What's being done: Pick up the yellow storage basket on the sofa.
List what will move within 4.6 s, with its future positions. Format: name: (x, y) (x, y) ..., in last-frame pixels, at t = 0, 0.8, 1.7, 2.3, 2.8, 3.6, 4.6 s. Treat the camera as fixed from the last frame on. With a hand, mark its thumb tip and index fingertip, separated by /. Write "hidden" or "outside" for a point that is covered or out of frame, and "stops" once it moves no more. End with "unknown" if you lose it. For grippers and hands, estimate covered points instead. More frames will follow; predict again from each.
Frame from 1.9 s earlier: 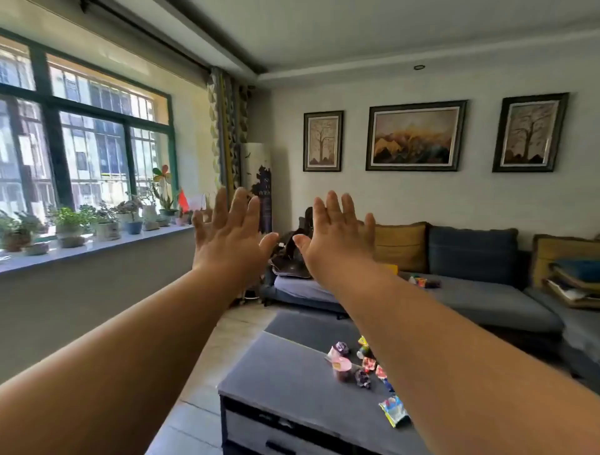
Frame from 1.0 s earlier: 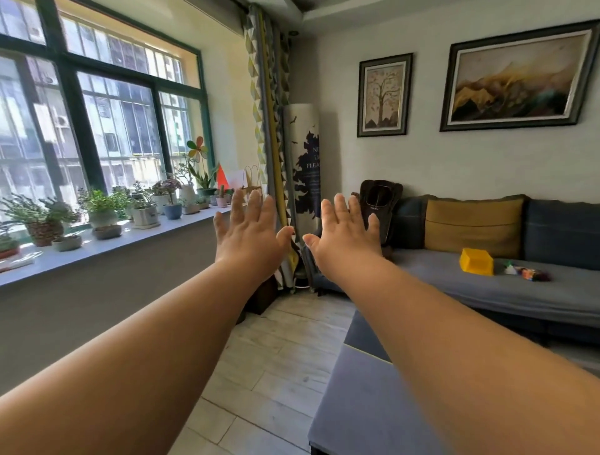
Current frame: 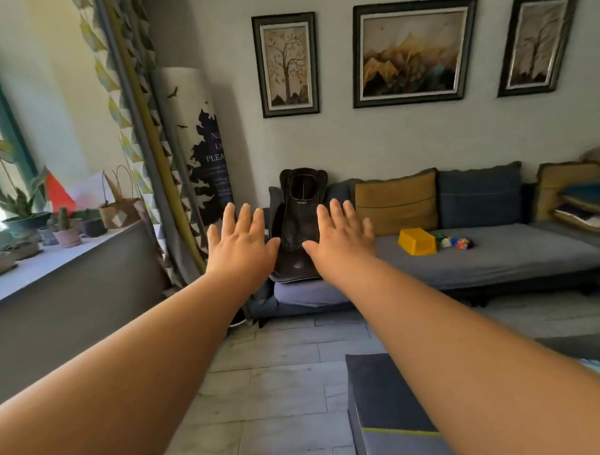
yellow storage basket: (417, 241) (417, 241) (417, 241) (417, 241) (417, 241) (417, 241) (420, 228)
left hand: (275, 233)/(257, 202) (309, 187)/(304, 175) (387, 176)/(385, 169) (419, 182)/(416, 177) (424, 202)/(417, 200) (409, 233)/(403, 240) (398, 214)/(403, 229)
right hand: (306, 237)/(321, 198) (325, 192)/(337, 177) (396, 177)/(406, 167) (426, 181)/(434, 173) (431, 202)/(436, 198) (425, 233)/(430, 237) (443, 213)/(438, 224)

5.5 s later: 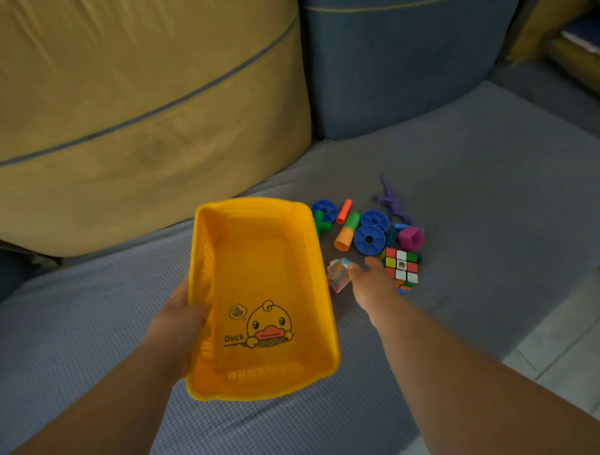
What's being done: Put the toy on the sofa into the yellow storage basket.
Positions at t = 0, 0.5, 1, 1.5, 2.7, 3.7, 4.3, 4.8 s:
yellow storage basket: (262, 296) (258, 284) (273, 266) (273, 268) (306, 261) (301, 271) stops
small blue figure toy with colorful label: (338, 275) (329, 273) (282, 262) (280, 310) (328, 305) hidden (323, 299) (321, 303)
Rubik's cube: (401, 269) (401, 269) (401, 269) (401, 269) (349, 218) (290, 302) stops
blue toy wheel: (369, 239) (369, 239) (369, 239) (369, 239) (369, 239) (369, 239) (358, 230) (276, 241)
left hand: (212, 310)/(213, 275) (208, 299)/(214, 266) (227, 277)/(236, 241) (226, 284)/(231, 243) (272, 252)/(263, 230) (260, 277)/(262, 253) (260, 282)/(260, 248) (265, 279)/(271, 247)
right hand: (354, 262)/(366, 258) (330, 261)/(339, 256) (274, 279)/(276, 231) (274, 318)/(277, 313) (328, 233)/(342, 194) (289, 246)/(305, 234) (364, 232)/(371, 215) (268, 248)/(265, 235)

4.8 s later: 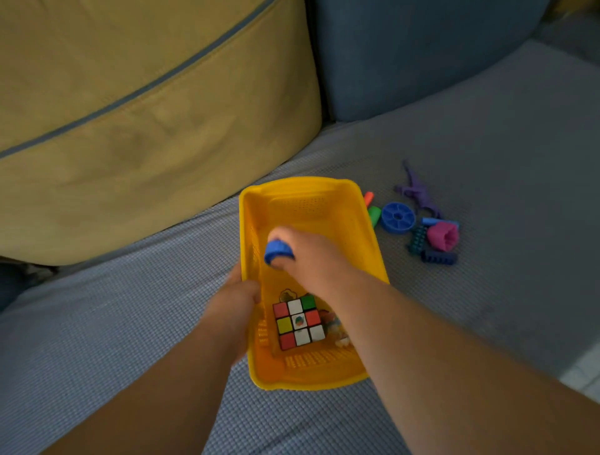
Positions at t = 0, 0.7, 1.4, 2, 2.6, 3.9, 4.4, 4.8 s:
yellow storage basket: (311, 281) (273, 260) (287, 239) (308, 230) (290, 239) (294, 224) stops
small blue figure toy with colorful label: (335, 328) (327, 298) (320, 270) (323, 270) (326, 270) (319, 262) (325, 259) (325, 260)
Rubik's cube: (299, 323) (271, 311) (285, 281) (299, 277) (291, 280) (290, 264) stops
blue toy wheel: (278, 251) (260, 282) (317, 250) (345, 241) (321, 251) hidden (323, 241) (322, 242)
orange and green tube toy: (374, 217) (374, 217) (366, 216) (268, 229) (260, 240) (260, 223) (269, 225) (270, 224)
green cross-shaped toy: (349, 218) (349, 218) (349, 218) hidden hidden (286, 239) (295, 235) (296, 235)
left hand: (267, 297)/(273, 257) (222, 286)/(232, 249) (239, 266)/(245, 230) (261, 258)/(264, 215) (246, 263)/(252, 226) (248, 248)/(258, 207) (247, 248)/(252, 212) (246, 247)/(254, 212)
right hand: (269, 259)/(266, 243) (243, 254)/(253, 238) (349, 222)/(374, 196) (263, 239)/(261, 207) (295, 169)/(298, 159) (281, 235)/(291, 231) (336, 133)/(337, 130) (351, 219)/(359, 210)

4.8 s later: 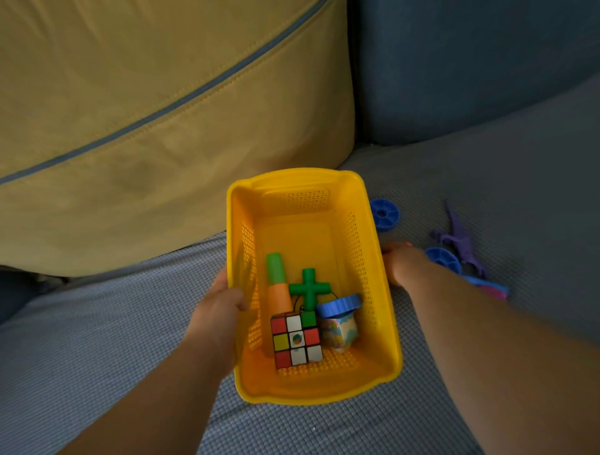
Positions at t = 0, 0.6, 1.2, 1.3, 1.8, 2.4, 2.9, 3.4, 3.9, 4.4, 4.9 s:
yellow storage basket: (309, 286) (335, 284) (348, 286) (345, 285) (347, 288) (355, 299) (332, 299) (324, 281) (343, 275) (378, 283) (383, 325)
small blue figure toy with colorful label: (338, 331) (368, 336) (380, 333) (378, 332) (382, 335) (381, 354) (368, 346) (352, 317) (378, 315) (415, 340) (416, 379)
Rubik's cube: (296, 339) (330, 341) (338, 340) (336, 339) (340, 344) (344, 357) (323, 353) (310, 327) (336, 324) (369, 342) (367, 377)
blue toy wheel: (338, 306) (361, 312) (382, 307) (378, 306) (382, 309) (372, 330) (368, 319) (352, 295) (378, 290) (408, 312) (419, 350)
orange and green tube toy: (277, 283) (306, 283) (318, 283) (317, 284) (318, 285) (313, 296) (297, 293) (287, 275) (307, 270) (337, 274) (344, 308)
green cross-shaped toy: (309, 288) (340, 288) (352, 289) (349, 290) (352, 291) (355, 307) (344, 300) (329, 277) (352, 273) (387, 287) (394, 322)
red-orange stick toy: (397, 246) (361, 251) (383, 276) (381, 276) (384, 277) (377, 282) (371, 285) (355, 266) (378, 260) (399, 284) (422, 312)
blue toy wheel: (442, 261) (442, 261) (441, 266) (439, 265) (456, 196) (334, 266) (323, 266) (309, 250) (330, 244) (366, 245) (373, 284)
blue toy wheel: (383, 215) (383, 215) (383, 215) (383, 215) (383, 215) (383, 215) (383, 215) (383, 207) (384, 151) (374, 216) (399, 266)
left hand: (249, 304)/(262, 263) (279, 303)/(293, 257) (287, 303)/(303, 261) (285, 303)/(300, 262) (290, 305)/(301, 259) (296, 320)/(313, 274) (273, 316)/(288, 273) (265, 295)/(280, 258) (286, 291)/(297, 249) (314, 300)/(336, 249) (314, 333)/(332, 289)
right hand: (376, 265)/(386, 252) (368, 276)/(358, 267) (438, 258)/(465, 252) (428, 267)/(464, 251) (456, 188)/(474, 187) (337, 247)/(345, 222) (426, 188)/(436, 173) (361, 234)/(371, 198) (372, 152)/(397, 113) (365, 233)/(367, 190) (469, 236)/(483, 220)

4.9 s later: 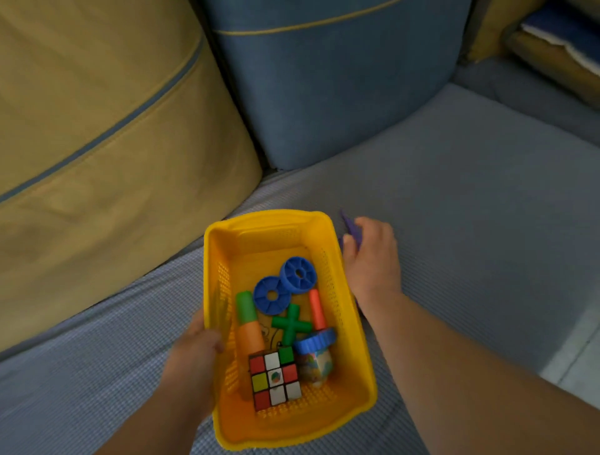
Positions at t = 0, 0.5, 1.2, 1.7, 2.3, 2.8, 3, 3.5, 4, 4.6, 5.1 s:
yellow storage basket: (284, 328) (292, 329) (305, 333) (292, 347) (287, 351) (298, 354) (285, 349) (285, 339) (291, 339) (289, 342) (291, 329)
small blue figure toy with colorful label: (315, 367) (326, 365) (327, 377) (328, 386) (324, 388) (325, 398) (317, 390) (314, 377) (319, 378) (322, 381) (320, 366)
Rubik's cube: (275, 378) (286, 379) (294, 386) (286, 399) (281, 404) (287, 406) (276, 402) (273, 389) (278, 391) (283, 394) (280, 378)
blue toy wheel: (315, 341) (325, 342) (326, 352) (327, 359) (322, 362) (320, 375) (313, 365) (314, 351) (318, 352) (319, 356) (318, 340)
orange and green tube toy: (248, 323) (260, 328) (267, 331) (261, 343) (256, 349) (263, 345) (251, 344) (250, 334) (253, 334) (256, 339) (254, 326)
green cross-shaped toy: (292, 324) (302, 328) (302, 337) (303, 344) (298, 348) (302, 351) (293, 346) (291, 336) (295, 337) (297, 340) (295, 327)
red-orange stick toy: (317, 310) (326, 311) (331, 308) (329, 328) (324, 331) (321, 327) (319, 325) (317, 321) (320, 321) (323, 335) (319, 311)
blue toy wheel: (272, 296) (282, 300) (282, 308) (282, 315) (278, 320) (285, 318) (274, 317) (273, 307) (276, 307) (278, 311) (275, 299)
blue toy wheel: (298, 275) (305, 279) (316, 282) (307, 293) (302, 298) (301, 293) (300, 292) (299, 287) (302, 287) (297, 291) (300, 279)
pink toy block: (379, 280) (382, 273) (256, 280) (258, 293) (247, 289) (262, 285) (253, 290) (254, 281) (257, 281) (257, 287) (255, 275)
navy toy brick: (381, 315) (381, 315) (381, 315) (372, 302) (361, 287) (275, 273) (275, 281) (275, 274) (278, 274) (281, 279) (278, 268)
teal toy brick: (358, 297) (358, 297) (358, 297) (358, 297) (358, 297) (358, 297) (358, 297) (356, 298) (358, 235) (309, 266) (310, 265)
left hand: (223, 352)/(235, 308) (238, 350)/(246, 306) (254, 352)/(266, 308) (237, 365)/(249, 326) (231, 377)/(243, 329) (242, 369)/(255, 323) (230, 370)/(243, 324) (225, 358)/(237, 316) (232, 357)/(244, 313) (238, 362)/(248, 319) (232, 349)/(243, 304)
right hand: (347, 239)/(356, 223) (375, 277)/(390, 266) (261, 287)/(254, 245) (348, 265)/(352, 250) (359, 294)/(366, 281) (286, 284)/(275, 257) (277, 283)/(272, 252) (350, 273)/(375, 271) (345, 239)/(367, 215) (300, 265)/(303, 241) (362, 275)/(366, 263)

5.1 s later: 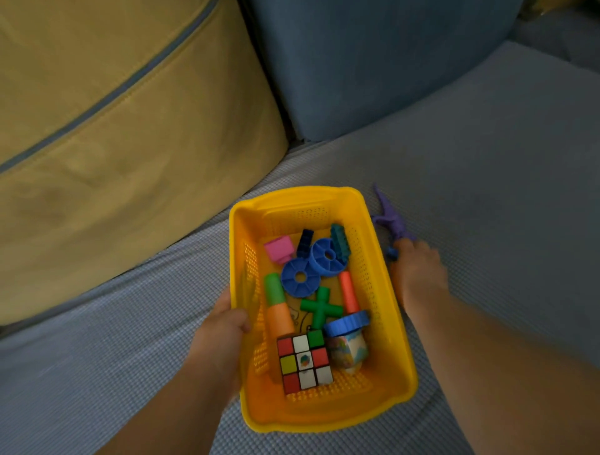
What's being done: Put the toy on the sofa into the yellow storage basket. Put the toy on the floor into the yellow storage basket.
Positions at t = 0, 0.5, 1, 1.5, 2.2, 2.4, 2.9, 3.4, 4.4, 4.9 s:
yellow storage basket: (317, 310) (318, 310) (337, 313) (325, 295) (340, 294) (375, 295) outside hidden hidden hidden
small blue figure toy with colorful label: (349, 352) (349, 352) (376, 359) (357, 336) (373, 337) hidden hidden hidden hidden hidden
Rubik's cube: (305, 361) (307, 363) (333, 368) (315, 346) (332, 348) (360, 362) outside hidden hidden hidden
blue toy wheel: (347, 324) (349, 325) (369, 332) (355, 310) (370, 309) (433, 307) hidden hidden hidden hidden
orange and green tube toy: (277, 305) (277, 307) (300, 308) (286, 293) (296, 293) (324, 293) outside hidden hidden hidden
green cross-shaped toy: (322, 308) (322, 309) (347, 312) (328, 296) (340, 296) (406, 328) outside hidden hidden hidden
red-orange stick toy: (349, 292) (350, 293) (353, 285) (356, 277) (368, 275) (420, 278) hidden hidden hidden hidden
blue toy wheel: (300, 277) (301, 279) (325, 279) (308, 266) (318, 265) (338, 253) outside hidden hidden hidden
blue toy wheel: (328, 256) (329, 258) (353, 254) (334, 245) (347, 242) (388, 252) outside hidden hidden hidden
pink toy block: (279, 250) (280, 251) (304, 248) (288, 239) (297, 236) (319, 226) (589, 275) hidden hidden hidden
navy toy brick: (305, 243) (306, 244) (334, 242) (313, 231) (327, 227) (368, 237) hidden hidden hidden hidden
teal toy brick: (340, 241) (341, 243) (370, 231) (347, 230) (364, 225) (413, 210) hidden hidden hidden hidden
light blue tube toy: (392, 252) (407, 224) (362, 295) (343, 281) (362, 281) (410, 312) hidden hidden hidden hidden
purple toy dinosaur: (391, 218) (391, 218) (391, 218) (386, 201) (417, 160) (385, 229) hidden hidden hidden hidden
left hand: (254, 328)/(266, 281) (257, 330)/(269, 284) (281, 329)/(292, 277) (262, 317)/(277, 274) (279, 314)/(293, 268) (305, 314)/(313, 254) outside/(529, 388) unknown
right hand: (396, 256)/(400, 243) (401, 225)/(414, 221) (344, 249)/(360, 230) (375, 221)/(380, 205) (396, 189)/(396, 162) (338, 244)/(339, 208) unknown

